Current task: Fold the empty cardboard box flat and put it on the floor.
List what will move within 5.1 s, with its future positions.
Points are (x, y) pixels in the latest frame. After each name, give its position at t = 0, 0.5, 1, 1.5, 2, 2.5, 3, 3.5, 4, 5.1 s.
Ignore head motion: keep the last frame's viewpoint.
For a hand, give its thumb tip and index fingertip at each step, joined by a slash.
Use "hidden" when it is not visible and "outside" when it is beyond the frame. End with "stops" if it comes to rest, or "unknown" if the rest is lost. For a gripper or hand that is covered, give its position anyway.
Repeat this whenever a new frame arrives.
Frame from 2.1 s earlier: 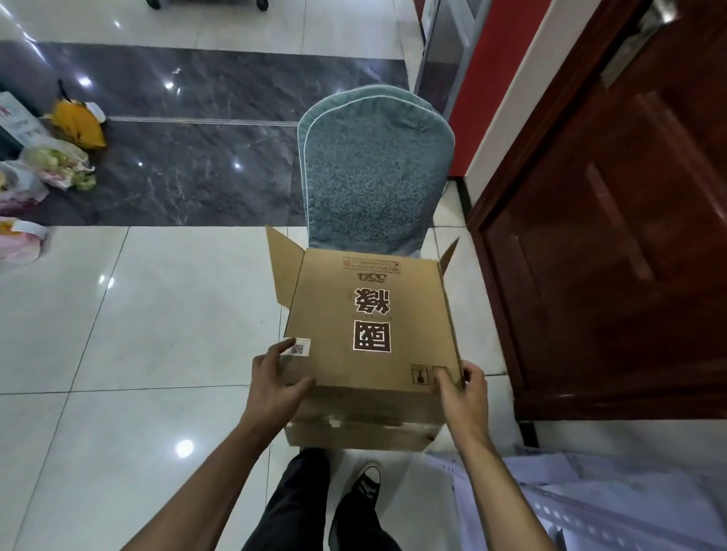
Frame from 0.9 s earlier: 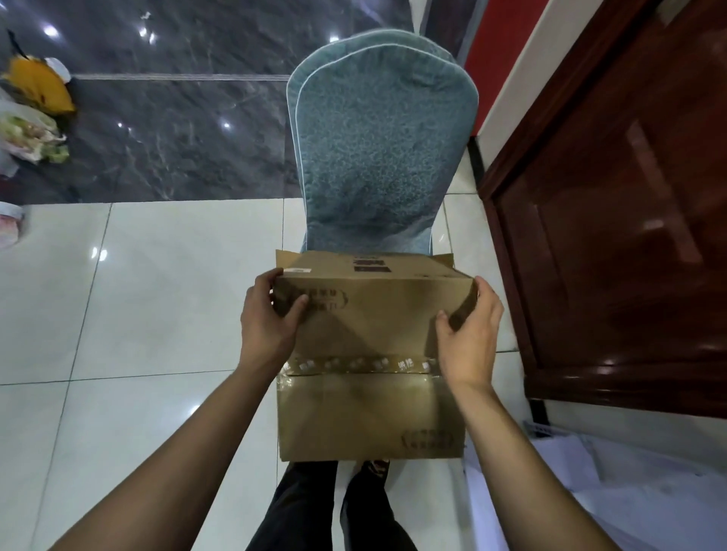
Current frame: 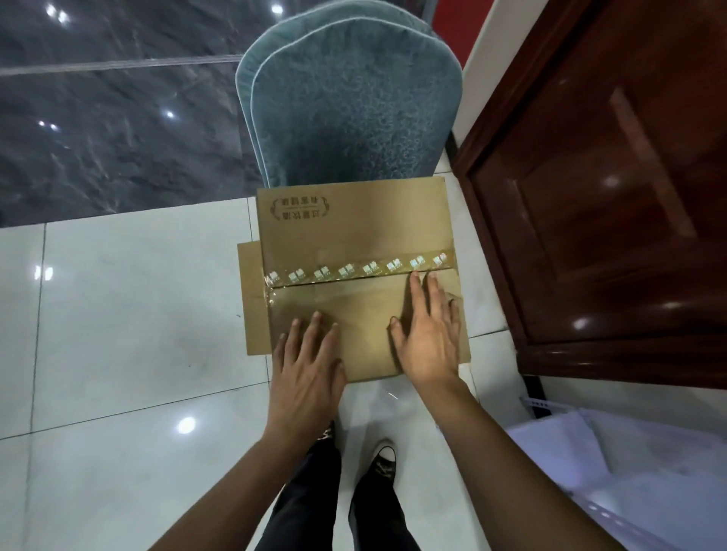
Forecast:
brown cardboard box: (357, 278) (346, 268) stops
orange utility knife: hidden outside outside outside outside outside outside (537, 549) (478, 439) (356, 299)
left hand: (334, 363)/(331, 329) (340, 362)/(337, 334) (394, 421)/(390, 386) outside/(476, 513) outside outside outside outside/(465, 524) (391, 457)/(396, 430) (307, 341)/(296, 298)
right hand: (396, 322)/(420, 276) (400, 331)/(420, 292) (430, 395)/(452, 359) (501, 533)/(524, 500) outside outside outside outside (475, 459)/(487, 435) (351, 307)/(343, 290)

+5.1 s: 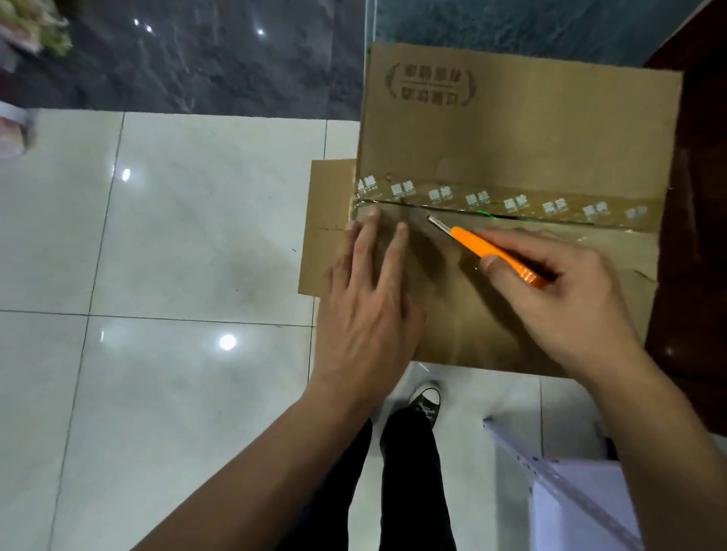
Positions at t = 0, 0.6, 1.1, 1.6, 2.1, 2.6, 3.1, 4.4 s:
orange utility knife: (486, 250) (428, 183) (537, 191) (639, 208) (645, 208) outside outside outside
left hand: (397, 295)/(395, 228) (397, 283)/(374, 230) (412, 273)/(384, 224) (414, 276)/(385, 227) (521, 297)/(529, 235) (528, 293)/(534, 226) (533, 293)/(536, 228) (541, 288)/(530, 229)
right hand: (485, 259)/(475, 230) (434, 181)/(414, 165) (550, 195)/(521, 181) (646, 214)/(619, 186) (669, 210)/(635, 193) outside outside outside

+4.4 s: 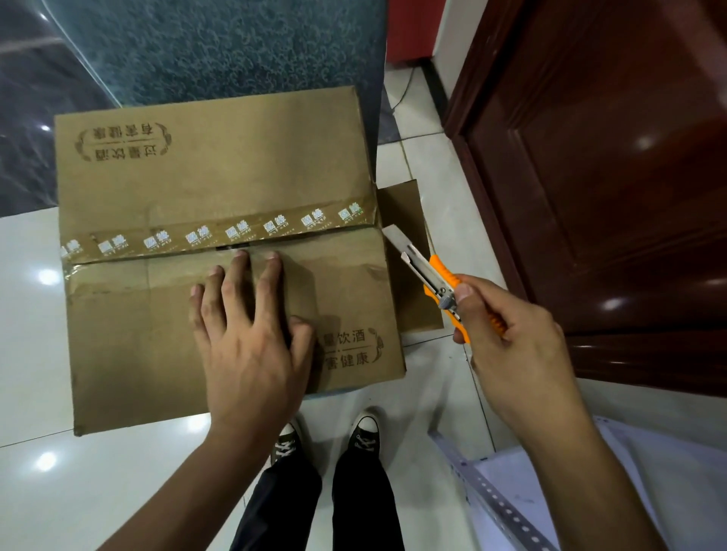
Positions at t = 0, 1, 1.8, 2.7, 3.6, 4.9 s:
orange utility knife: (443, 286) (403, 471) outside outside outside outside
left hand: (291, 318)/(265, 262) (310, 424)/(311, 360) outside outside outside outside/(153, 539)
right hand: (465, 289)/(438, 298) (423, 407)/(437, 381) outside outside outside outside/(227, 497)

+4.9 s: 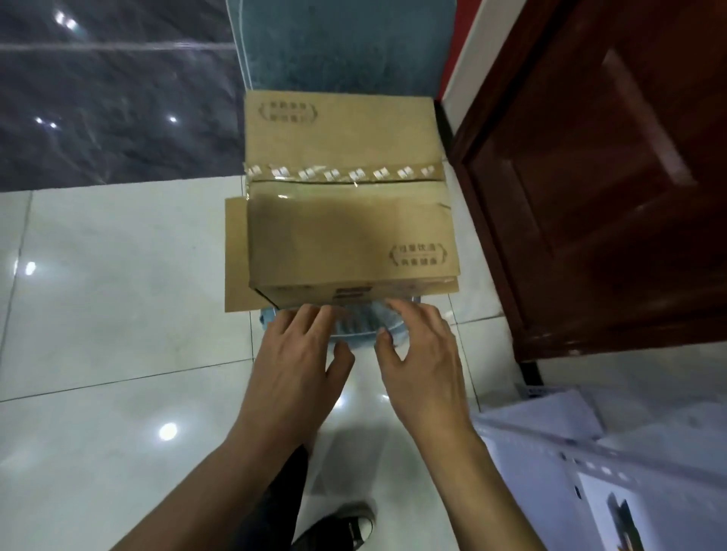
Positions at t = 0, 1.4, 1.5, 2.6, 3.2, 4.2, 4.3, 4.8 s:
brown cardboard box: (346, 195) (380, 241) (377, 241) (378, 203) (385, 197) (362, 204) (359, 204) (354, 218)
left hand: (344, 337)/(343, 308) (286, 176)/(308, 143) (282, 172)/(309, 143) (277, 118)/(284, 91) (274, 128)/(282, 104) (306, 138)/(297, 101) (324, 149)/(312, 109) (348, 201)/(337, 145)
right hand: (377, 324)/(382, 291) (285, 238)/(300, 197) (285, 238)/(300, 197) (282, 238)/(299, 197) (251, 179)/(273, 177) (304, 158)/(309, 190) (339, 152)/(345, 182) (365, 167)/(356, 165)

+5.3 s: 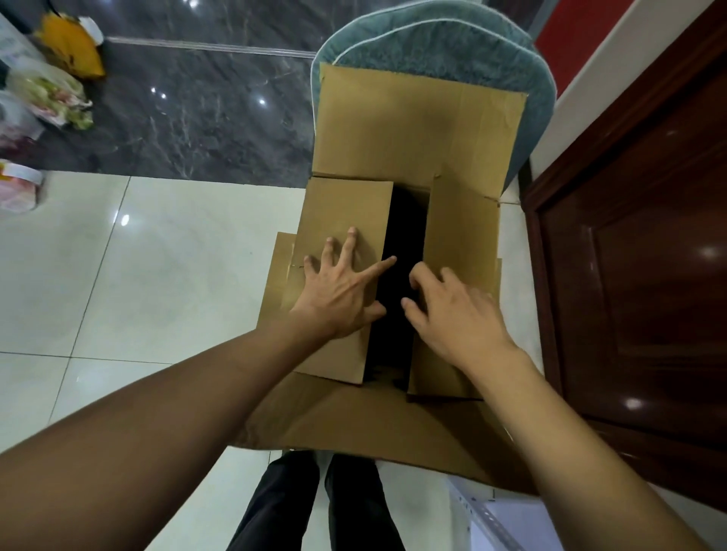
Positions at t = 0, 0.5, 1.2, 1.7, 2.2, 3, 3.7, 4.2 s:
brown cardboard box: (398, 284) (405, 316) (361, 352) (280, 376) (363, 422) (378, 297) (386, 290) (357, 348)
left hand: (388, 302)/(393, 250) (339, 315)/(339, 241) (214, 324)/(253, 268) (64, 251)/(160, 243) (196, 219)/(272, 215) (303, 332)/(317, 305) (371, 287)/(369, 243) (348, 360)/(347, 314)
right hand: (403, 295)/(412, 277) (490, 350)/(525, 277) (571, 389)/(554, 417) (576, 395)/(534, 390) (546, 307)/(537, 312) (452, 224)/(444, 236) (392, 274)/(423, 239) (372, 344)/(395, 315)

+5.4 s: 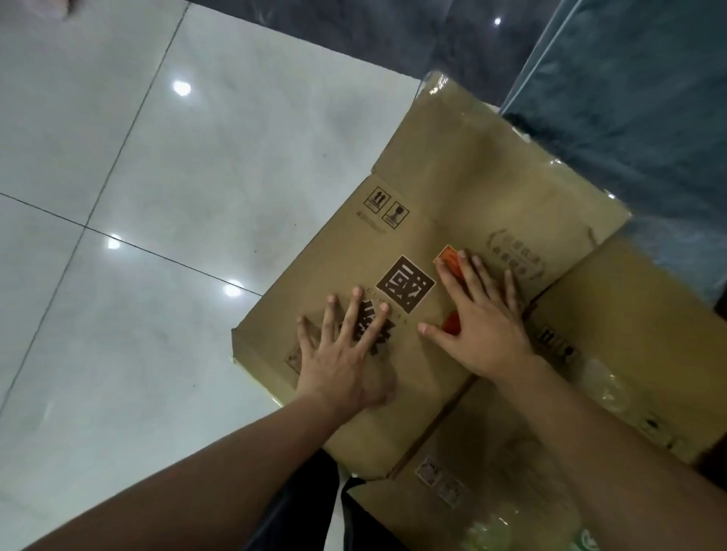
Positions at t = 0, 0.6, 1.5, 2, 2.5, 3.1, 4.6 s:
brown cardboard box: (477, 369) (476, 358) (500, 354) (457, 391) outside hidden hidden
left hand: (397, 392)/(382, 302) (350, 336)/(306, 249) (340, 316)/(285, 236) (334, 300)/(288, 179) (318, 183)/outside unknown
right hand: (416, 319)/(445, 253) (431, 327)/(452, 265) (401, 260)/(408, 179) (387, 225)/(375, 127) unknown

